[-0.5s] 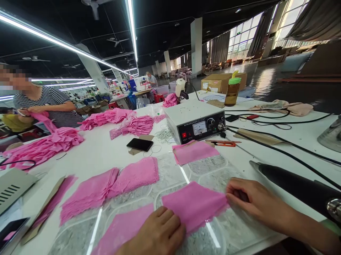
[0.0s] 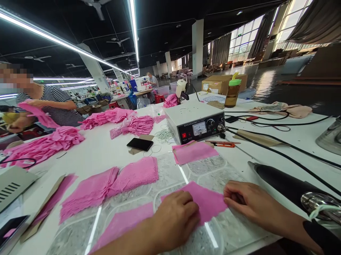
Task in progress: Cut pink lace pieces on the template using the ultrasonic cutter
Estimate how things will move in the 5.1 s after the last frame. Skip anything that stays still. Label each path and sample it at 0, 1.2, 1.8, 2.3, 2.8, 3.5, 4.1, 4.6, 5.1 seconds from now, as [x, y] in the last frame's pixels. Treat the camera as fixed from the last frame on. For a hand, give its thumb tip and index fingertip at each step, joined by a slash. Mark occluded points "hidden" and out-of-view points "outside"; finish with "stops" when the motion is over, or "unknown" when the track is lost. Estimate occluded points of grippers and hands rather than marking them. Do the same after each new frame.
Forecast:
sheer pink lace piece: [201, 201] [201, 201] [217, 216] [215, 218] [167, 219] outside outside outside outside
left hand: [196, 214]/[196, 218] [197, 215]/[193, 220] [216, 200]/[214, 199] [209, 192]/[211, 204] [159, 185]/[158, 192] [102, 237]/[113, 237] [85, 251]/[102, 249] outside [85, 249]/outside
right hand: [225, 198]/[232, 204] [225, 196]/[233, 201] [216, 189]/[225, 193] [217, 194]/[223, 198] [197, 191]/[190, 181] [139, 211]/[145, 207] [138, 222]/[148, 210] [140, 230]/[147, 226] [160, 229]/[152, 240]

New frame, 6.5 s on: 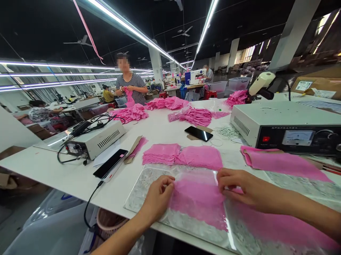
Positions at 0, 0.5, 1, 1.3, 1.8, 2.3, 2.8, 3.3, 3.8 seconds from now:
sheer pink lace piece: [197, 193] [198, 201] [197, 202] [198, 202] [198, 202] [199, 202] [199, 202] [198, 203] [192, 205]
left hand: [176, 182]/[172, 189] [169, 196]/[170, 201] [165, 196]/[168, 200] [164, 197]/[168, 199] [163, 197]/[167, 198] [163, 198]/[168, 198] [162, 200]/[167, 200] [162, 208]/[166, 207] [162, 209]/[169, 198]
right hand: [220, 186]/[229, 196] [227, 206]/[230, 211] [232, 221]/[231, 233] [228, 194]/[225, 201] [224, 191]/[226, 197] [226, 190]/[228, 196] [222, 184]/[225, 189] [218, 184]/[220, 187] unknown

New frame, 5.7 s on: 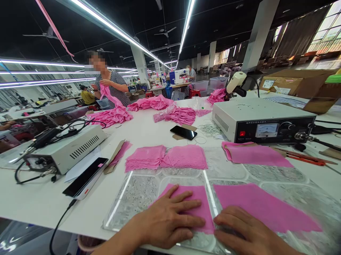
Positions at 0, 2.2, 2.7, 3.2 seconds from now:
left hand: [195, 240]/[206, 226] [188, 231]/[202, 223] [199, 235]/[208, 226] [199, 240]/[211, 232]

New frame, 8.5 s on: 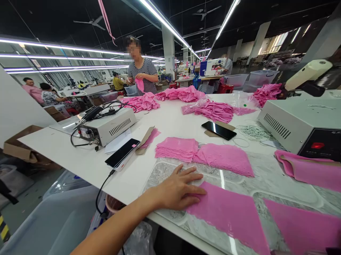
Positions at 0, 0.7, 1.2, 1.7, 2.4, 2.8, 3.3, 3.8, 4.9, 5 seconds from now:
black handheld ultrasonic cutter: hidden hidden [240, 200] [233, 201] [229, 203] [234, 202] [246, 193] [242, 190] [296, 171] [293, 171]
left hand: [200, 202]/[205, 195] [166, 194]/[186, 199] [166, 197]/[187, 204] [168, 197]/[189, 204] [170, 199]/[190, 204] [166, 197]/[188, 203] [161, 197]/[183, 205] [161, 197]/[183, 206] [201, 206]/[209, 202] [201, 207]/[209, 202]

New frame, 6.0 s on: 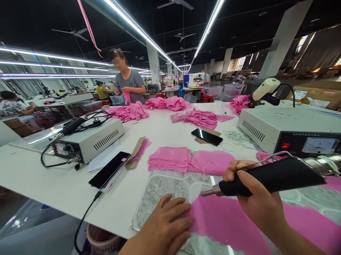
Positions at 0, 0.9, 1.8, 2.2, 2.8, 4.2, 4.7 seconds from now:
black handheld ultrasonic cutter: [274, 176] [266, 178] [259, 183] [255, 184] outside outside outside
left hand: [188, 233]/[196, 221] [182, 237]/[192, 228] [179, 240]/[194, 230] [179, 236]/[194, 229] [225, 227]/[233, 223] [271, 242]/[268, 249] [213, 228]/[211, 214]
right hand: [236, 170]/[241, 171] [229, 175]/[234, 175] [222, 179]/[227, 178] [218, 181]/[223, 182] [315, 172]/[315, 171] [307, 173]/[308, 173] [287, 169]/[288, 171]

